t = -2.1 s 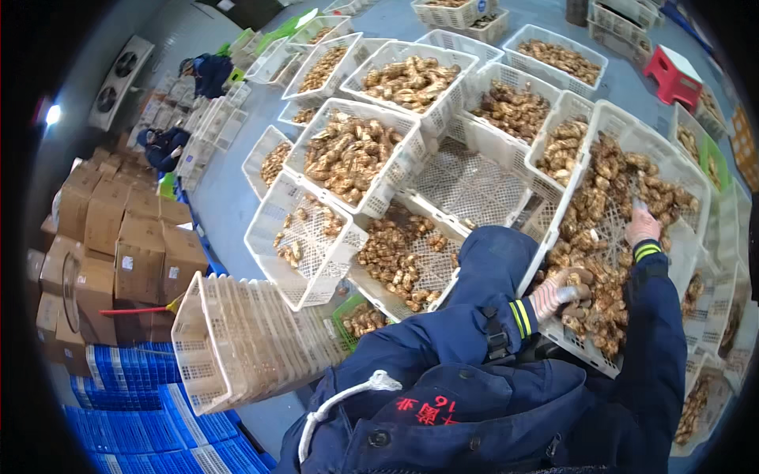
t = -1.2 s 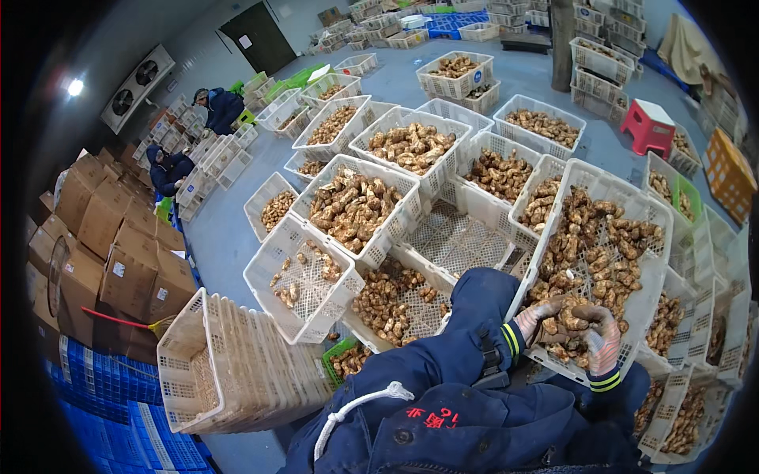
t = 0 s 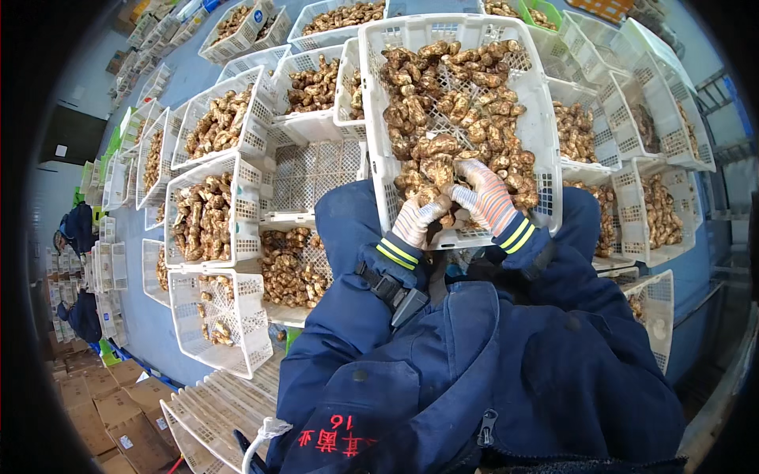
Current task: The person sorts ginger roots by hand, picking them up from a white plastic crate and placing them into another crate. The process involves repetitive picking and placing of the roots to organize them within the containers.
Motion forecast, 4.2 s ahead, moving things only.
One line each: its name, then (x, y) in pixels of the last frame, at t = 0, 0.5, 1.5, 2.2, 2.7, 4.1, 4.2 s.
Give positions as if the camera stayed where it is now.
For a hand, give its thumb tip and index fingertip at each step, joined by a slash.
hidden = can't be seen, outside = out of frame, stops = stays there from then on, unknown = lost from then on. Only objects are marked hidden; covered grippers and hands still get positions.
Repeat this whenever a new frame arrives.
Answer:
long brown root with a knobby cap: hidden hidden (449, 174) (463, 178) (474, 181) (593, 178) (595, 179)
left hand: (446, 199)/(453, 190) (423, 188)/(432, 187) (447, 203)/(431, 186) (443, 196)/(442, 189) (448, 197)/(441, 185) (430, 203)/(430, 199) (430, 203)/(431, 199)
right hand: (447, 189)/(452, 168) (489, 209)/(478, 201) (450, 175)/(451, 178) (470, 176)/(461, 166) (469, 178)/(464, 169) (590, 174)/(597, 169) (592, 174)/(599, 169)

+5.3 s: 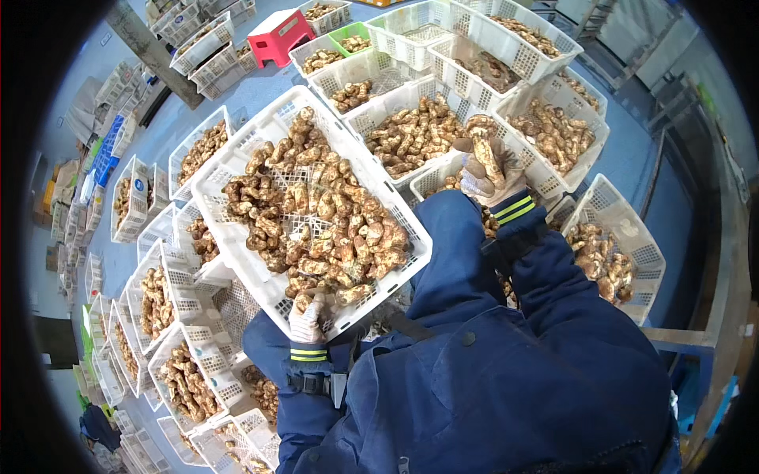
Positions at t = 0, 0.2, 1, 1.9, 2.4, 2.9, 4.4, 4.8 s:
long brown root with a knobby cap: (485, 148) (483, 159) (496, 169) (491, 205) (502, 106) hidden hidden hidden
left hand: (318, 296)/(320, 291) (318, 296)/(320, 292) (319, 296)/(320, 291) (324, 297)/(324, 292) (324, 300)/(323, 292) (318, 294)/(315, 278) (305, 287)/(324, 279) (310, 289)/(331, 277)
right hand: (501, 139)/(458, 146) (484, 151)/(469, 154) (513, 157)/(475, 160) (484, 192)/(481, 195) (509, 85)/(497, 89) (331, 228)/(321, 219) (317, 198)/(310, 174) (300, 187)/(305, 169)

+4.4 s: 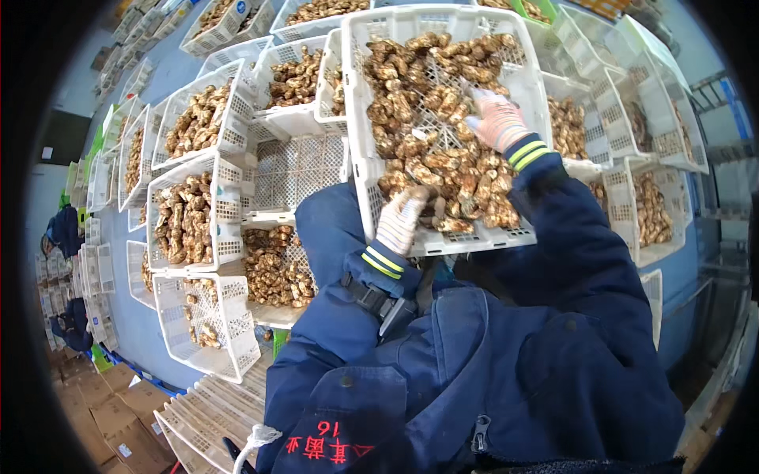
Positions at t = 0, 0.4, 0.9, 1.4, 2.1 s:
short stubby tan root: (419, 197) (428, 204) (426, 202) (418, 214) (420, 218)
left hand: (423, 190)/(436, 193) (430, 197)/(446, 197) (427, 191)/(439, 188) (417, 187)/(421, 180) (414, 190)/(424, 192)
right hand: (470, 116)/(475, 91) (450, 94)/(462, 83) (477, 89)/(483, 76) (403, 105)/(399, 85) (435, 71)/(441, 48)

